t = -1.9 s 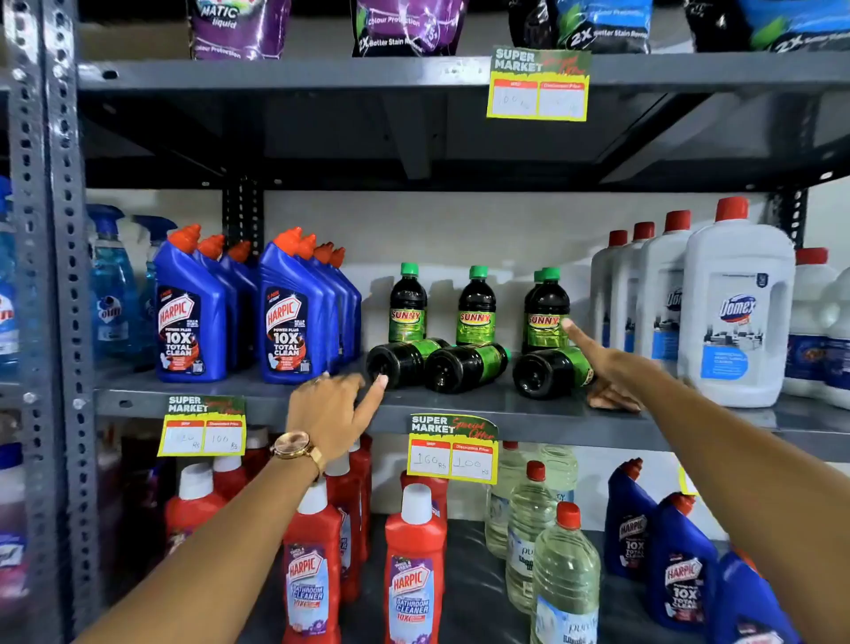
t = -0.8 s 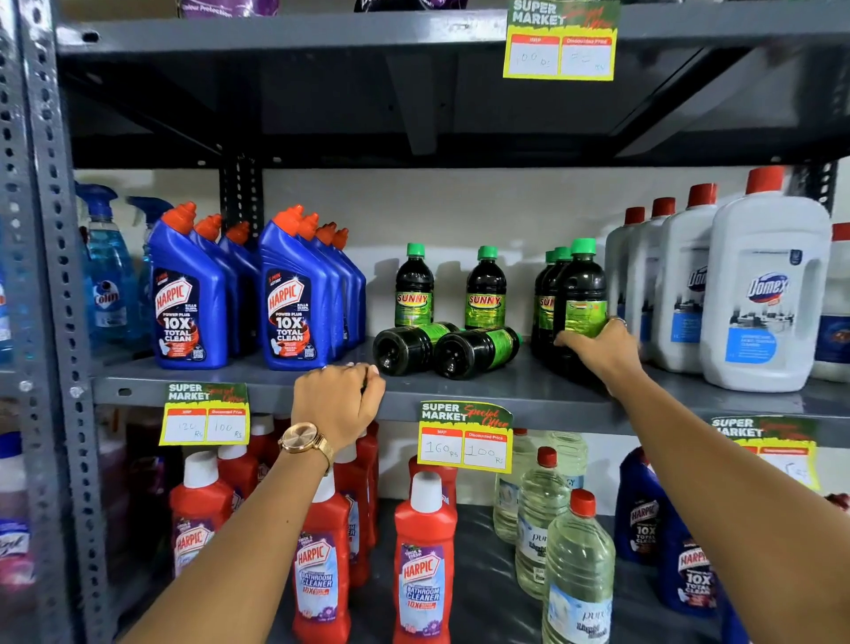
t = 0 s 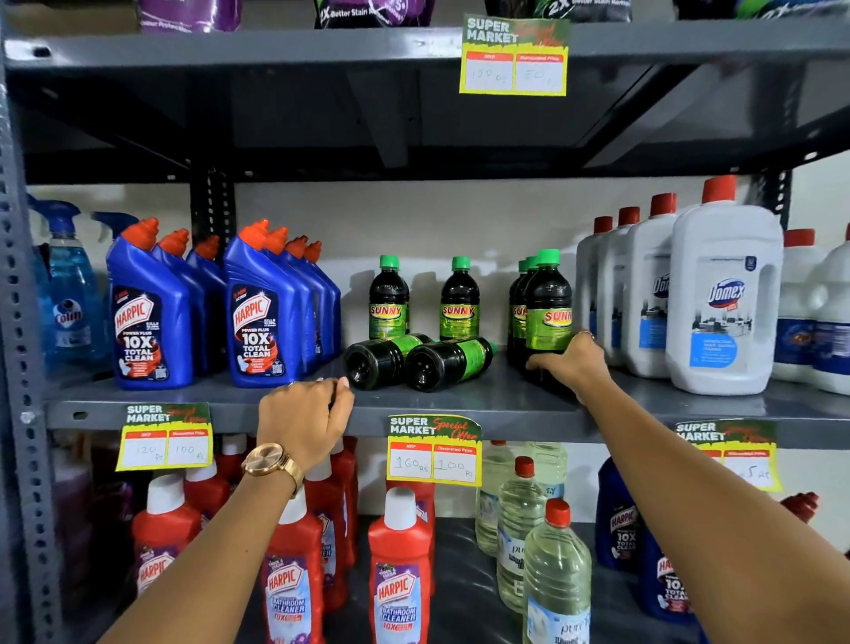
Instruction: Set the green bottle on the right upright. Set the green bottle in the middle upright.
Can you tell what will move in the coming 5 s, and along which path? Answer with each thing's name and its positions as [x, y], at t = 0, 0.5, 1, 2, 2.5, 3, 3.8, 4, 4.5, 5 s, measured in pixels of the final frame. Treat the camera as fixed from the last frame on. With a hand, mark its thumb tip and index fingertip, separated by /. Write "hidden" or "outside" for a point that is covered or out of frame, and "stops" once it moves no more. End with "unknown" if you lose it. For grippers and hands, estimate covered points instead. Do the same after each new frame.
green-capped dark Sunny bottle: [449, 363] [449, 363] [449, 363] [460, 317] stops
green-capped dark Sunny bottle: [384, 361] [384, 361] [384, 361] [384, 361] [384, 361] [384, 361] [384, 361] [384, 361] [376, 359] [376, 314]
left hand: [341, 381]/[327, 414] [343, 379]/[329, 416] [340, 382]/[327, 416] [339, 382]/[327, 417] [339, 380]/[328, 417] [338, 381]/[328, 416] [340, 380]/[327, 412] [340, 382]/[336, 393] [341, 389]/[329, 397] [339, 389]/[319, 406]
right hand: [524, 364]/[565, 346] [521, 368]/[565, 346] [480, 309]/[499, 357] [437, 351]/[469, 341] [446, 357]/[473, 344] [432, 363]/[494, 337] [437, 332]/[497, 316] [407, 315]/[436, 361] [360, 325]/[391, 364] [349, 342]/[406, 328]

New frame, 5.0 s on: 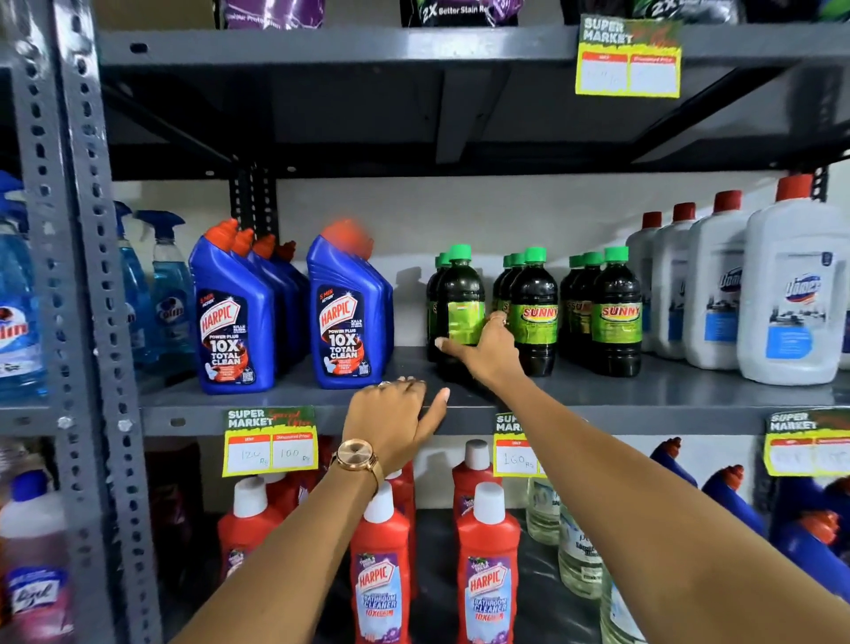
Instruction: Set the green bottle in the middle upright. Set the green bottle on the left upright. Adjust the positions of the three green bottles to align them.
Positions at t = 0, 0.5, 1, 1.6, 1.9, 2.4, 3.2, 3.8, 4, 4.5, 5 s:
left hand: [444, 389]/[415, 406] [442, 387]/[418, 406] [443, 387]/[421, 405] [443, 386]/[422, 403] [446, 384]/[419, 401] [477, 376]/[415, 336] [473, 371]/[434, 347] [474, 368]/[431, 349] [473, 369]/[431, 350] [473, 371]/[429, 351] [498, 383]/[499, 391]
right hand: [435, 341]/[483, 326] [429, 355]/[477, 339] [429, 351]/[475, 336] [436, 356]/[471, 340] [432, 352]/[472, 339] [528, 366]/[549, 355] [517, 370]/[532, 347] [518, 371]/[534, 351] [519, 370]/[535, 351] [516, 372]/[533, 352] [601, 371]/[627, 371]

